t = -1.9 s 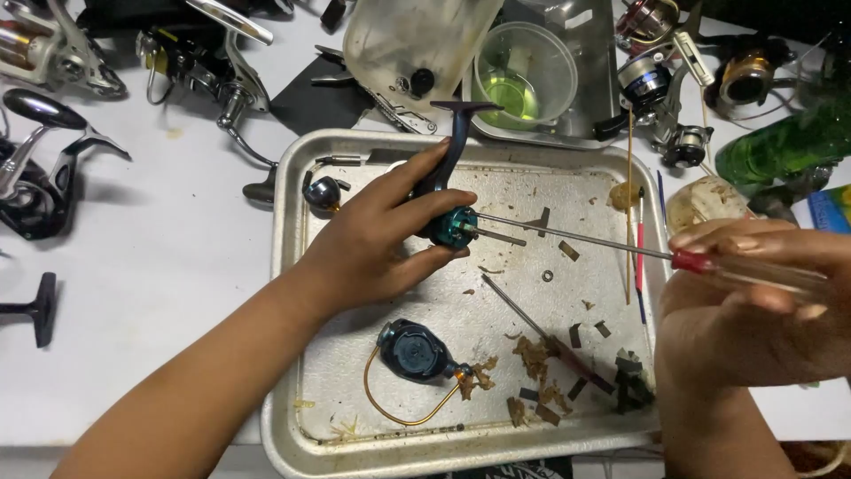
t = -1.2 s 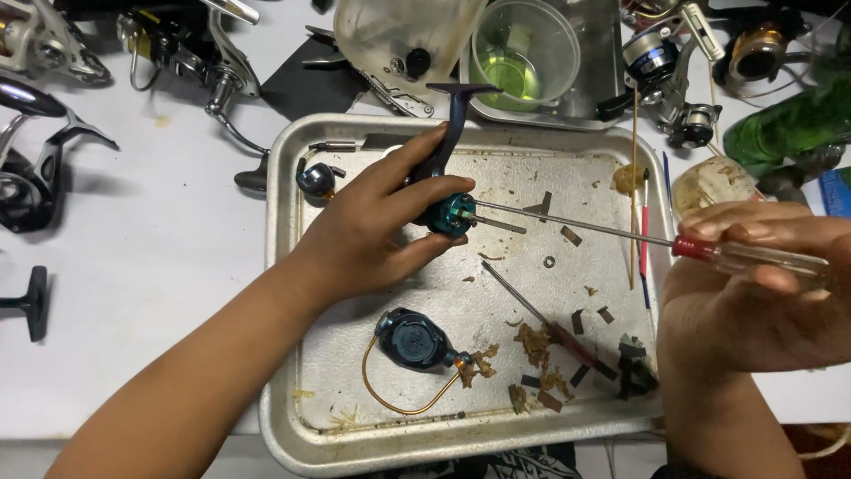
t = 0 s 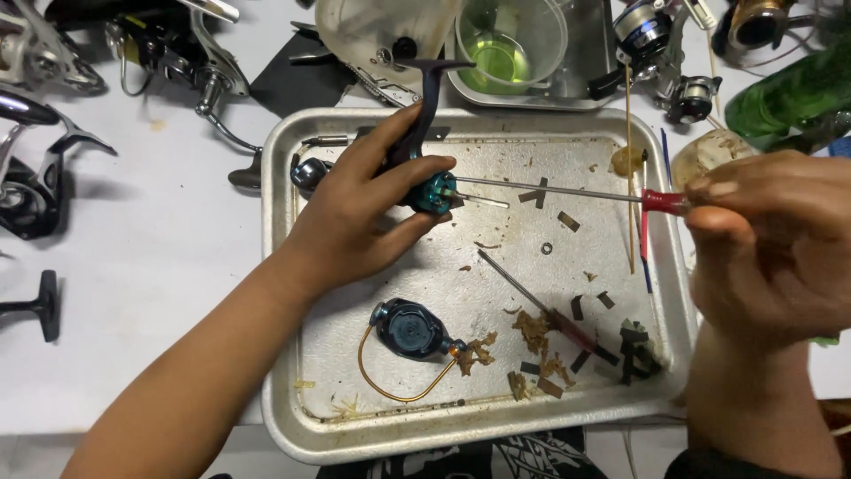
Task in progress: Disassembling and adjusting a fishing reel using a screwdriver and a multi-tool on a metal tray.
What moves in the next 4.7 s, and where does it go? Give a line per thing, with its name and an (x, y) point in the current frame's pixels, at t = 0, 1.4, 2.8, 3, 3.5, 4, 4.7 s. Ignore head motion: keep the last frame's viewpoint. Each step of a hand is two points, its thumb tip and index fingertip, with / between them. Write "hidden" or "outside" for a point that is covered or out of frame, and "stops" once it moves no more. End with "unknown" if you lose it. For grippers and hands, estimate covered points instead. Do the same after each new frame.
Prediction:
teal and dark blue fishing reel body: (423, 176) (422, 204) (425, 207) (425, 210) (431, 219) (429, 216) (431, 226)
long screwdriver with red and clear handle: (633, 198) (575, 248) (561, 251) (562, 252) (561, 265) (566, 253) (557, 262)
left hand: (438, 213)/(446, 162) (448, 239)/(455, 194) (443, 244)/(449, 204) (451, 244)/(450, 206) (443, 251)/(451, 214) (454, 250)/(454, 211) (448, 259)/(452, 220)
right hand: (702, 209)/(729, 194) (605, 266)/(572, 240) (571, 273)/(546, 246) (577, 261)/(550, 246) (578, 280)/(552, 255) (557, 258)/(551, 243) (572, 286)/(541, 258)

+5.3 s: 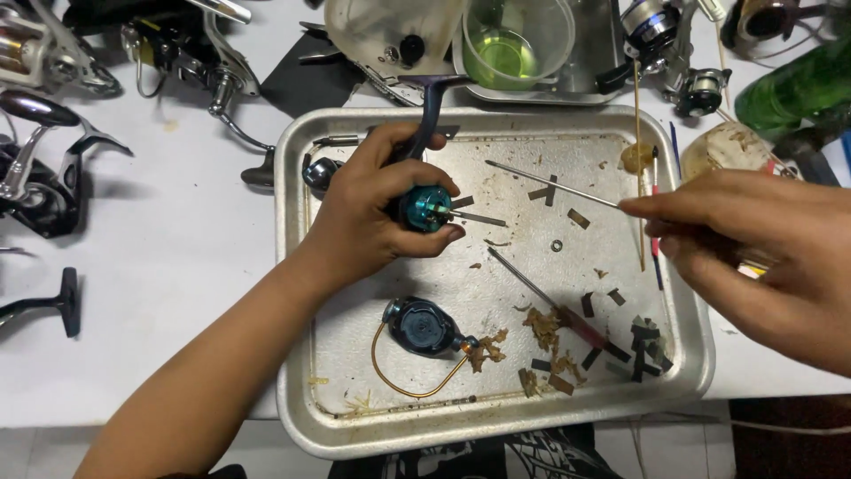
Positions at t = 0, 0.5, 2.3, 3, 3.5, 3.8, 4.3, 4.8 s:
long screwdriver with red and clear handle: (628, 208) (623, 254) (627, 226) (629, 219) (629, 223) (620, 226) (610, 251) (595, 257)
left hand: (458, 232)/(450, 192) (460, 231)/(450, 190) (453, 217)/(439, 176) (454, 215)/(440, 173) (453, 218)/(440, 179) (451, 215)/(437, 176) (457, 227)/(447, 196) (457, 238)/(447, 200)
right hand: (666, 235)/(625, 202) (663, 280)/(634, 257) (658, 258)/(667, 215) (668, 237)/(662, 201) (669, 243)/(665, 208) (670, 224)/(631, 194) (635, 252)/(606, 283) (663, 252)/(599, 252)

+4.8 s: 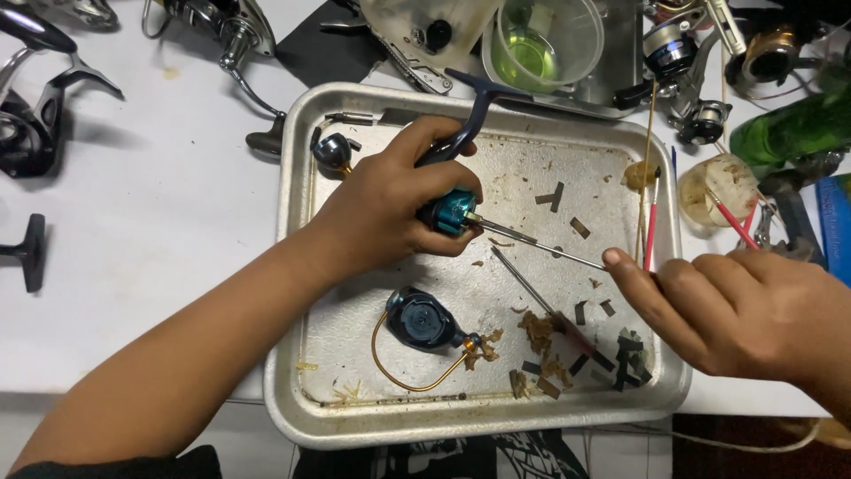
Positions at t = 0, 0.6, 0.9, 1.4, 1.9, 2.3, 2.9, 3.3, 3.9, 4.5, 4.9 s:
teal and dark blue fishing reel body: (449, 194) (449, 192) (449, 192) (450, 195) (456, 203) (452, 205) (453, 206) (452, 205) (452, 210) stops
long screwdriver with red and clear handle: (605, 269) (608, 271) (609, 268) (595, 268) (596, 278) (588, 278) (600, 271) (601, 276) (593, 278) stops
left hand: (474, 235)/(471, 194) (471, 229)/(472, 190) (475, 233)/(473, 192) (474, 232)/(472, 191) (475, 241)/(488, 203) (475, 233)/(487, 203) (481, 239)/(484, 207) (478, 239)/(485, 206) (476, 243)/(485, 210) (470, 250)/(485, 213) (471, 251)/(484, 219)
right hand: (671, 271)/(612, 264) (634, 306)/(626, 281) (649, 281)/(610, 273) (618, 299)/(599, 271) (674, 281)/(590, 276) (618, 289)/(573, 277) (631, 301)/(607, 271) (640, 281)/(590, 273) (625, 275)/(583, 272) (622, 310)/(589, 285) (627, 306)/(584, 281)

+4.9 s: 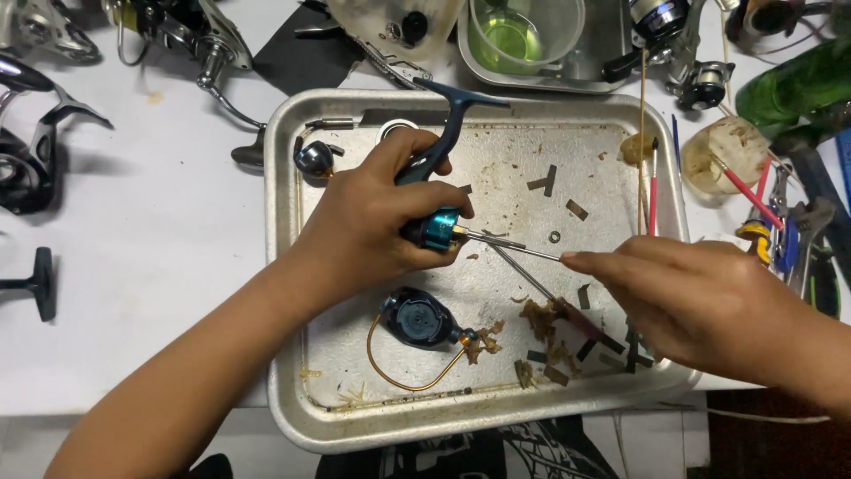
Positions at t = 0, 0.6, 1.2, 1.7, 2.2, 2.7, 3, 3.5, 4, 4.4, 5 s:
teal and dark blue fishing reel body: (432, 210) (431, 214) (431, 212) (433, 221) (421, 182) (427, 186) (428, 190) (430, 190) (428, 185) (426, 188) (431, 195)
long screwdriver with red and clear handle: (578, 263) (574, 265) (580, 264) (572, 277) (616, 254) (631, 249) (619, 252) (619, 252) (630, 250) (625, 222) (611, 249)
left hand: (457, 244)/(464, 210) (460, 247)/(465, 214) (453, 239)/(462, 208) (457, 246)/(467, 218) (466, 236)/(457, 180) (470, 234)/(470, 187) (470, 237)/(468, 192) (470, 237)/(469, 195) (464, 225)/(463, 189) (463, 223)/(458, 191) (458, 230)/(459, 194)
right hand: (620, 286)/(572, 265) (602, 291)/(564, 255) (584, 277)/(561, 257) (594, 305)/(550, 263) (652, 275)/(606, 244) (662, 277)/(642, 246) (640, 272)/(622, 244) (646, 270)/(615, 247) (681, 262)/(644, 240) (673, 230)/(647, 220) (641, 262)/(624, 249)

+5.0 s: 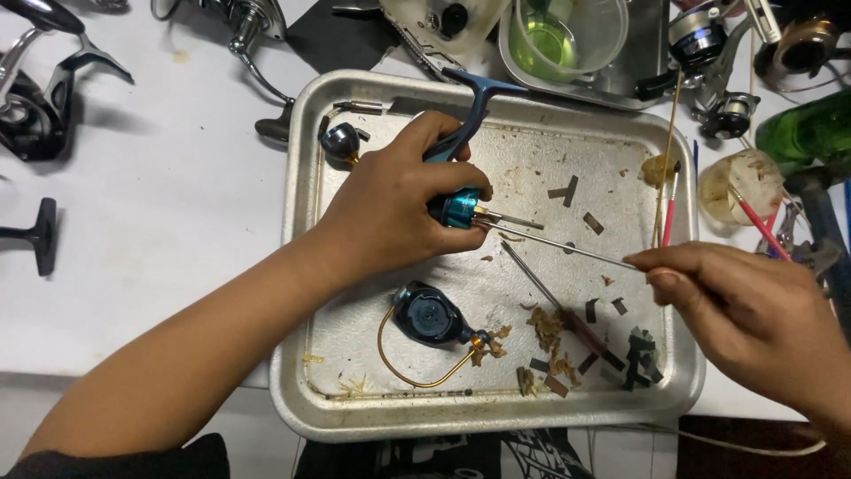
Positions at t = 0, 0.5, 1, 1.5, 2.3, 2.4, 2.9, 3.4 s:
teal and dark blue fishing reel body: (455, 192) (457, 197) (460, 204) (458, 196) (453, 191) (451, 190) (444, 179) (441, 169)
long screwdriver with red and clear handle: (629, 266) (618, 266) (618, 283) (629, 267) (624, 271) (622, 274) (649, 282) (722, 300)
left hand: (478, 230)/(484, 194) (475, 236)/(481, 200) (475, 236)/(478, 210) (475, 227)/(479, 196) (474, 223)/(476, 190) stops
right hand: (658, 282)/(641, 267) (668, 283)/(628, 265) (634, 289)/(599, 280) (647, 286)/(646, 260) (644, 284)/(635, 277) (648, 284)/(626, 270) (655, 302)/(682, 291) (730, 320)/(742, 298)

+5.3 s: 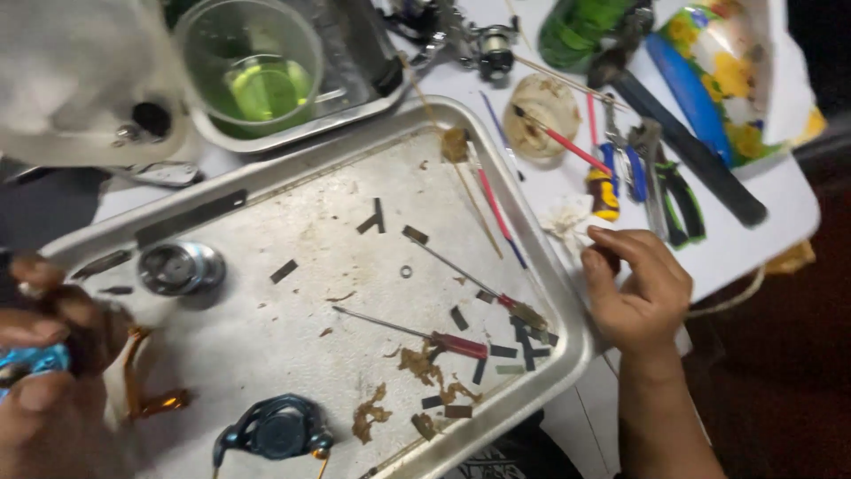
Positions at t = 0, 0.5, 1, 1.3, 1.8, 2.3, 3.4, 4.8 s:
teal and dark blue fishing reel body: (33, 359) outside outside outside outside outside outside (100, 356)
tiny metal reel part: hidden hidden hidden hidden hidden hidden (78, 305) (78, 392)
left hand: outside outside outside outside outside outside outside (170, 386)/(130, 314)
right hand: (588, 248)/(593, 235) (359, 290)/(347, 272) (58, 269)/(78, 259) (76, 286)/(75, 272) (97, 295)/(88, 277) (77, 286)/(75, 280) (105, 301)/(77, 294) (88, 394)/(90, 384)

